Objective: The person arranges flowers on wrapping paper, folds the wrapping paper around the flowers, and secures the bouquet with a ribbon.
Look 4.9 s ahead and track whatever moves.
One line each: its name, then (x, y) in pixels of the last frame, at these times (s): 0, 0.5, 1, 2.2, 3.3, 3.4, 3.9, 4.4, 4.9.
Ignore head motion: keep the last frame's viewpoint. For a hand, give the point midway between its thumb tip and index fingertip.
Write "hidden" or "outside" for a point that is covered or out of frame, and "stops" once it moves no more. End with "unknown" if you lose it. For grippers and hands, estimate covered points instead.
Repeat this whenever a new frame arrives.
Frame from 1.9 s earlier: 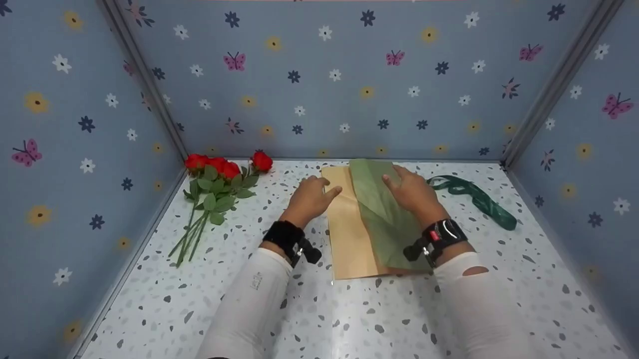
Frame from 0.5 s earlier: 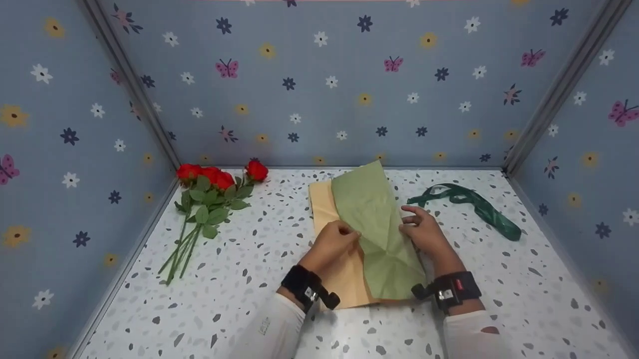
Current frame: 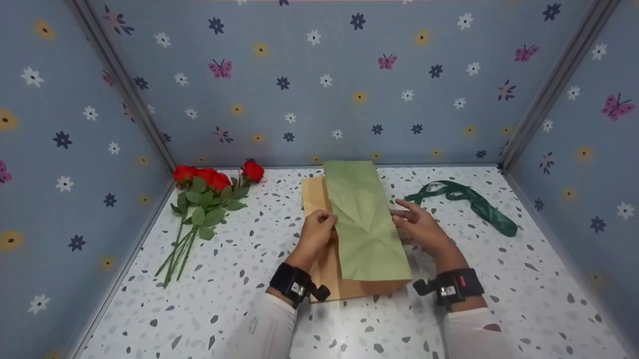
green and tan wrapping paper: (357, 231) (331, 223) (311, 211) (329, 200) (343, 234) (343, 236) (345, 241) stops
left hand: (329, 213) (300, 198) (285, 179) (265, 200) (304, 241) (305, 245) (314, 248) stops
right hand: (385, 205) (368, 233) (353, 220) (380, 210) (382, 240) (385, 239) (391, 232) stops

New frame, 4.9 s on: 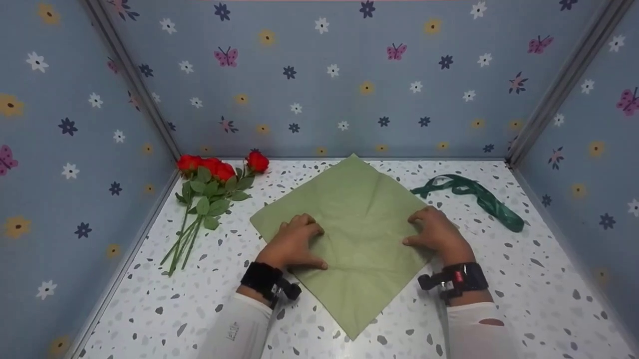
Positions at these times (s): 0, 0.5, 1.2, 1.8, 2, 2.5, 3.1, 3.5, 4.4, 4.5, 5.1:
red rose with short leafy stem: (209, 205) (209, 205) (209, 205) (209, 205) (208, 206) (213, 207) (217, 205) (222, 192) (327, 194) (331, 195) (332, 203)
left hand: (318, 245) (318, 243) (204, 214) (181, 229) (181, 231) (190, 228) (195, 224) (215, 205) (320, 199) (326, 201) (328, 211)

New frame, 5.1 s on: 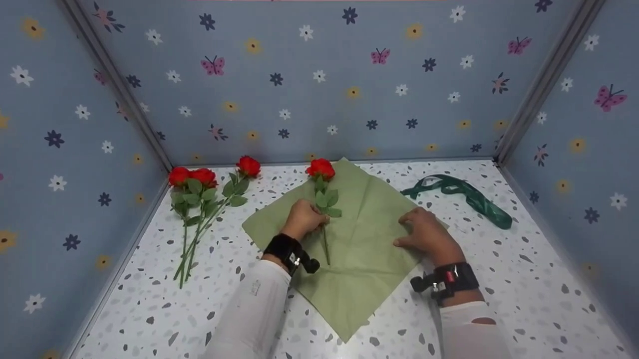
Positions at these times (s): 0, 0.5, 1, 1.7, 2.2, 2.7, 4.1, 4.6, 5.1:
red rose with long stem: (218, 210) (218, 210) (218, 210) (218, 210) (218, 210) (218, 210) (224, 202) (262, 193) (313, 185)
left hand: (319, 215) (315, 218) (316, 219) (315, 215) (246, 197) (193, 222) (214, 213) (256, 201) (308, 199)

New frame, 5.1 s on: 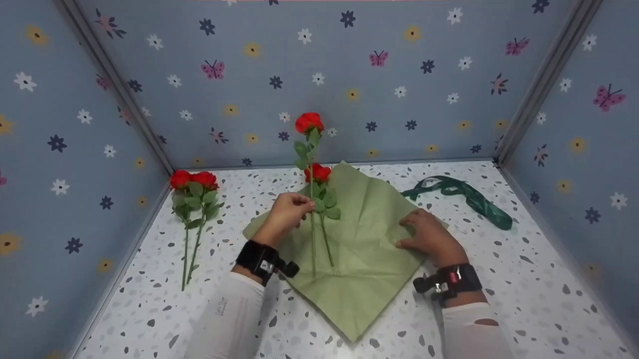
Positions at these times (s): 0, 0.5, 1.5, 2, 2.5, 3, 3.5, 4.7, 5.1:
red rose with long stem: (312, 186) (347, 199) (355, 203) stops
red rose with leafy stem: (203, 218) (203, 218) (203, 218) (203, 218) (203, 218) (203, 218) (203, 218) (254, 189) (321, 190)
left hand: (307, 201) (334, 209) (338, 217) (335, 215) (316, 205) (233, 205) (189, 231) (252, 197) (314, 197)

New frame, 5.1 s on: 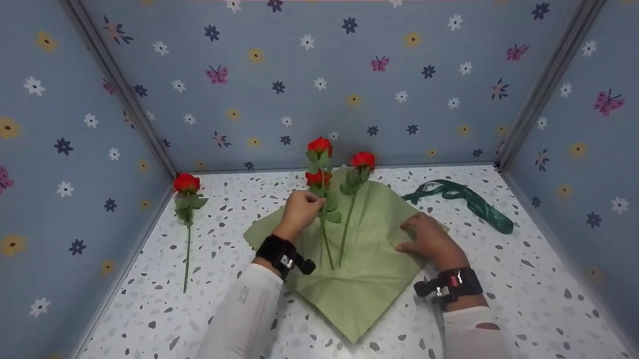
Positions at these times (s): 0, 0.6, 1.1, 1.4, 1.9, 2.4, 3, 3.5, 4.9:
red rose with leafy stem: (323, 193) (341, 200) stops
red rose with straight stem: (189, 226) (189, 226) (189, 226) (189, 226) (189, 226) (189, 226) (189, 226) (189, 226) (322, 196)
left hand: (315, 200) (334, 207) (330, 212) (306, 211) (312, 222) (318, 225) (236, 215) (180, 232) (315, 197)

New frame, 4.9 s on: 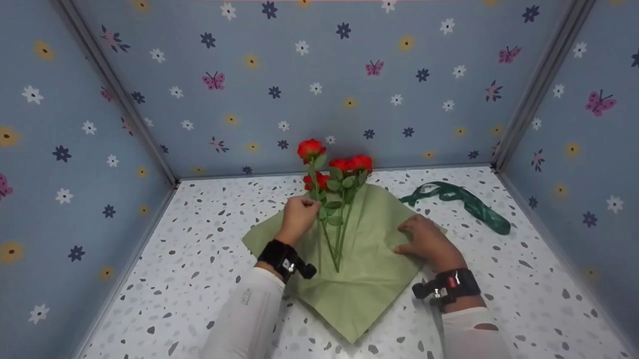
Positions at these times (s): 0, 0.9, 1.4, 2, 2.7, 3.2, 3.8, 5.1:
red rose with straight stem: (318, 199) (331, 205) stops
left hand: (312, 200) (320, 215) (294, 246) (294, 281) (294, 282) (293, 281) (293, 272) (287, 268)
right hand: (389, 235) (389, 235) (389, 236) (389, 235) (389, 236) (393, 232) (380, 241) (382, 262)

